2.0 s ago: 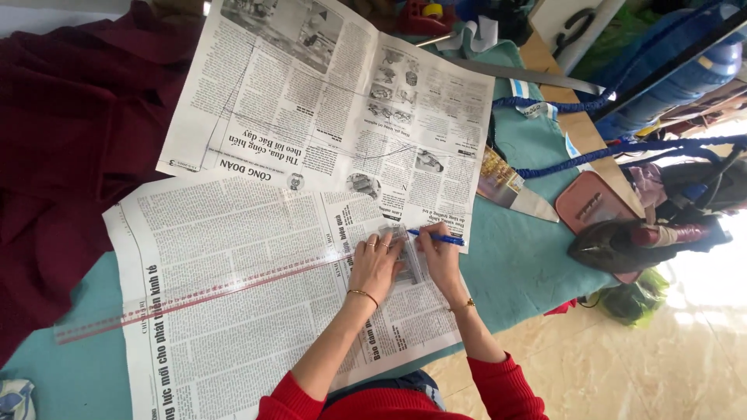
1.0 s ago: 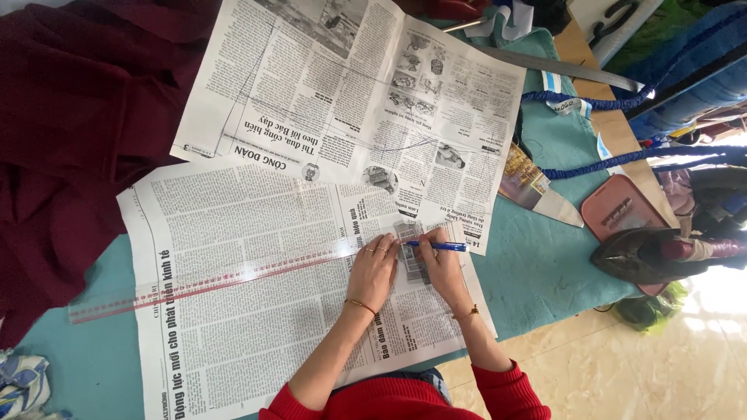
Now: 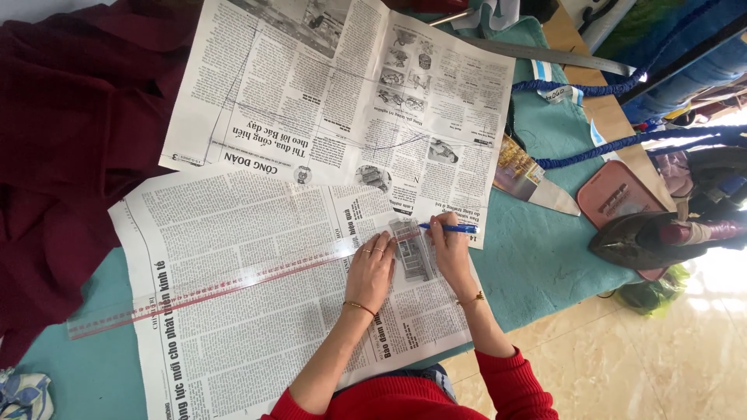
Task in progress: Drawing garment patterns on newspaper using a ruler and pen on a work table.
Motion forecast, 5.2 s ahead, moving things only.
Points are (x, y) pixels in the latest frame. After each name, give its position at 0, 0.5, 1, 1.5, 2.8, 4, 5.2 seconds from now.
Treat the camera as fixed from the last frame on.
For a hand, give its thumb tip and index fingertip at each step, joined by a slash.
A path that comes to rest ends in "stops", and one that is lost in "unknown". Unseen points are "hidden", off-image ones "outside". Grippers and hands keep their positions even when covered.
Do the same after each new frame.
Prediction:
clear ruler with red markings: (247, 278) (255, 273) (249, 279) (250, 280) (234, 288) (229, 291) (224, 287)
blue pen: (448, 228) (445, 224) (338, 258) (331, 262) (248, 292) (249, 295) (453, 236)
left hand: (392, 260)/(394, 241) (388, 264)/(387, 245) (314, 291)/(293, 273) (314, 291)/(295, 273) (225, 323)/(203, 302) (222, 330)/(202, 304) outside
right hand: (435, 222)/(432, 225) (431, 219)/(425, 229) (311, 259)/(320, 263) (307, 264)/(316, 269) (222, 294)/(232, 295) (226, 298)/(234, 305) (458, 222)/(451, 217)

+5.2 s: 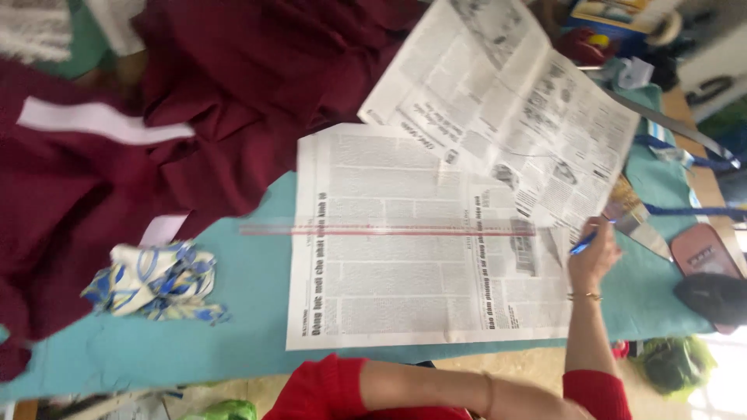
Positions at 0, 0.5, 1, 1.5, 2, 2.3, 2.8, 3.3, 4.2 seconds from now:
clear ruler with red markings: (388, 228) (394, 224) (607, 211) (574, 314) (566, 316) (570, 316) (567, 316) (571, 319) (574, 317)
blue pen: (586, 241) (557, 366) (597, 372) (573, 411) (570, 401) (565, 406) (566, 396) (569, 389) (614, 369)
left hand: outside (396, 234)/(384, 218) (581, 198)/(575, 211) (540, 279)/(538, 265) (544, 273)/(533, 236) (546, 270)/(541, 228) (541, 270)/(531, 230) stops
right hand: (595, 230)/(588, 225) (562, 344)/(559, 336) (596, 349)/(585, 338) (561, 381)/(572, 403) (557, 376)/(568, 394) (553, 378)/(564, 397) (553, 372)/(560, 385) (556, 366)/(565, 379) (601, 342)/(588, 335)

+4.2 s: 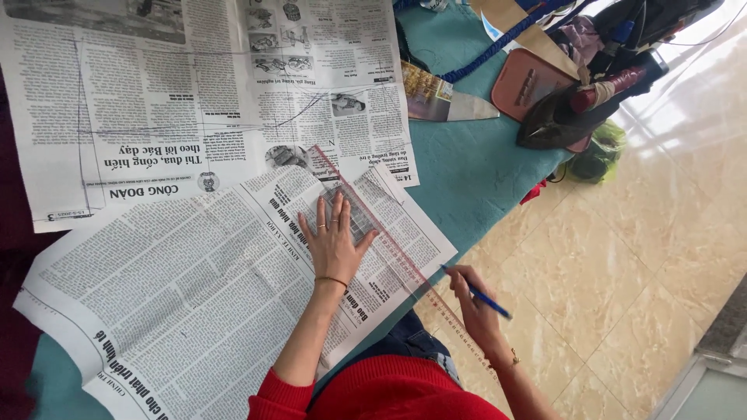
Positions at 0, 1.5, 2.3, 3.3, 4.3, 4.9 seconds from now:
clear ruler with red markings: (413, 278) (418, 283) (402, 299) (397, 301) (396, 299) (391, 287)
blue pen: (477, 293) (464, 326) (453, 338) (464, 317) (435, 277) (353, 195)
left hand: (377, 231)/(345, 197) (382, 233)/(348, 196) (353, 241)/(327, 208) (351, 242)/(327, 207) (365, 247)/(327, 209) (362, 248)/(327, 211)
right hand: (455, 276)/(446, 271) (446, 313)/(458, 323) (433, 327)/(445, 337) (452, 301)/(445, 290) (418, 271)/(421, 281) (340, 198)/(342, 201)

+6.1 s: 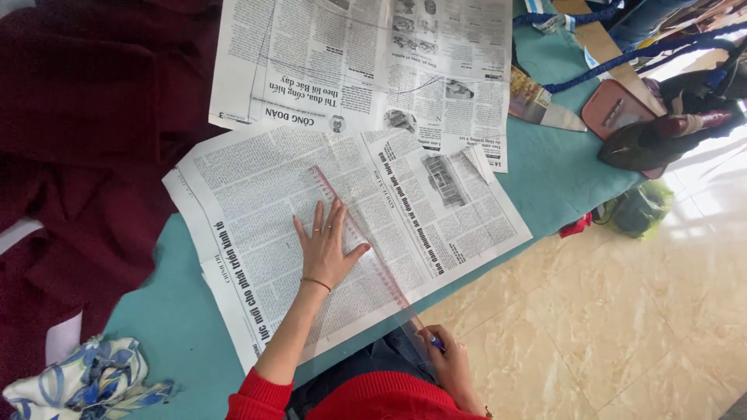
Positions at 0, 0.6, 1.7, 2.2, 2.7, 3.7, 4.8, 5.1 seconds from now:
clear ruler with red markings: (394, 296) (389, 299) (386, 299) (388, 294) (390, 297) (392, 299) (321, 348) (314, 345)
blue pen: (434, 342) (418, 337) (420, 261) (370, 201) (378, 224) (438, 352) (375, 391) (356, 396)
left hand: (371, 244)/(344, 203) (369, 243)/(352, 200) (365, 245)/(348, 218) (365, 243)/(348, 219) (367, 246)/(348, 214) (330, 267)/(315, 236) (235, 304)/(230, 273) (261, 282)/(266, 253)
right hand: (425, 335)/(420, 335) (408, 334)/(405, 330) (415, 255)/(407, 248) (363, 202)/(360, 192) (368, 226)/(365, 217) (424, 343)/(419, 339) (364, 382)/(357, 377) (345, 385)/(341, 379)

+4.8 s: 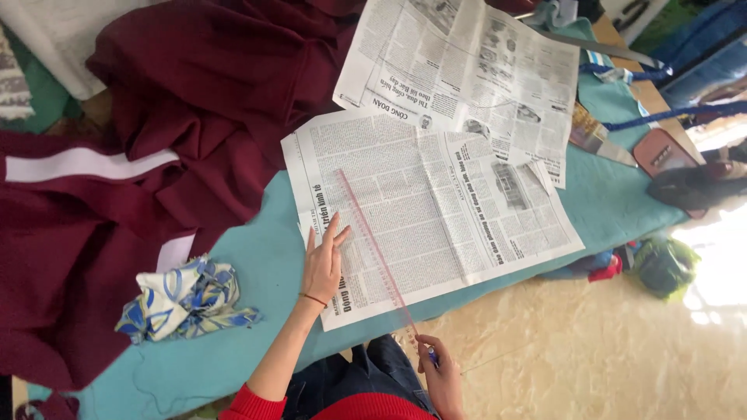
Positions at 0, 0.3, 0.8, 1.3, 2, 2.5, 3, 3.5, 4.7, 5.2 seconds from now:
clear ruler with red markings: (394, 301) (386, 300) (383, 301) (382, 296) (381, 294) (382, 293) (384, 291) (383, 295) (560, 280) (567, 269)
blue pen: (432, 356) (415, 356) (409, 348) (411, 345) (437, 337) (414, 292) (377, 200) (445, 339) (576, 300) (581, 278)
left hand: (333, 245)/(338, 215) (349, 236)/(360, 211) (371, 248)/(365, 213) (372, 248)/(363, 207) (372, 249)/(361, 206) (369, 249)/(360, 210) (372, 248)/(360, 211) (373, 249)/(361, 208) (528, 271)/(533, 232) (530, 240)/(536, 236)
right hand: (423, 346)/(415, 342) (407, 344)/(401, 340) (400, 340)/(397, 334) (400, 339)/(398, 336) (429, 329)/(426, 322) (402, 282)/(404, 290) (366, 199)/(368, 198) (434, 335)/(427, 333) (566, 291)/(556, 299) (569, 269)/(563, 277)

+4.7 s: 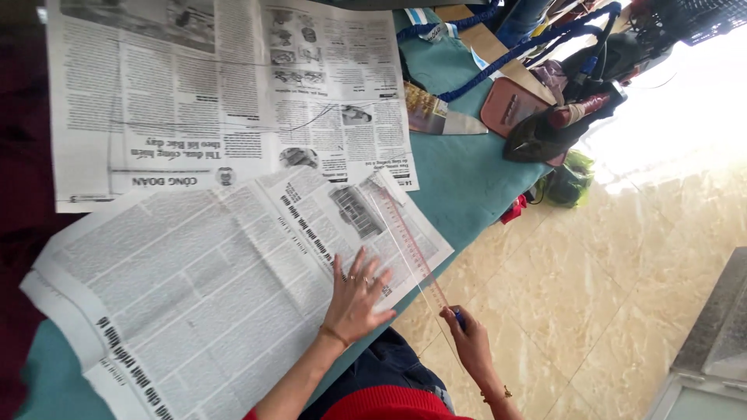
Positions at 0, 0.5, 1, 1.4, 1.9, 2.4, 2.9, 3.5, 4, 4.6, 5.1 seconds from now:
clear ruler with red markings: (438, 299) (442, 283) (426, 283) (427, 282) (424, 281) (423, 282) (413, 278) (401, 266) (444, 294) (476, 298) (478, 305)
blue pen: (458, 317) (458, 289) (442, 286) (440, 284) (438, 282) (437, 282) (415, 199) (344, 164) (428, 234) (437, 267) (439, 266)
left hand: (397, 313)/(387, 269) (392, 273)/(395, 267) (360, 226)/(337, 202) (361, 227)/(335, 198) (357, 223)/(330, 195) (354, 223)/(333, 196) (355, 227)/(337, 203) (356, 228)/(337, 204) (415, 263)/(384, 223) (410, 266)/(393, 231) (410, 269)/(396, 234)
right hand: (445, 311)/(440, 321) (443, 285)/(442, 292) (428, 285)/(428, 291) (426, 283)/(427, 295) (422, 279)/(429, 296) (420, 280)/(433, 296) (411, 188)/(395, 194) (334, 173)/(335, 173) (424, 238)/(421, 230) (424, 278)/(422, 251) (426, 278)/(425, 252)

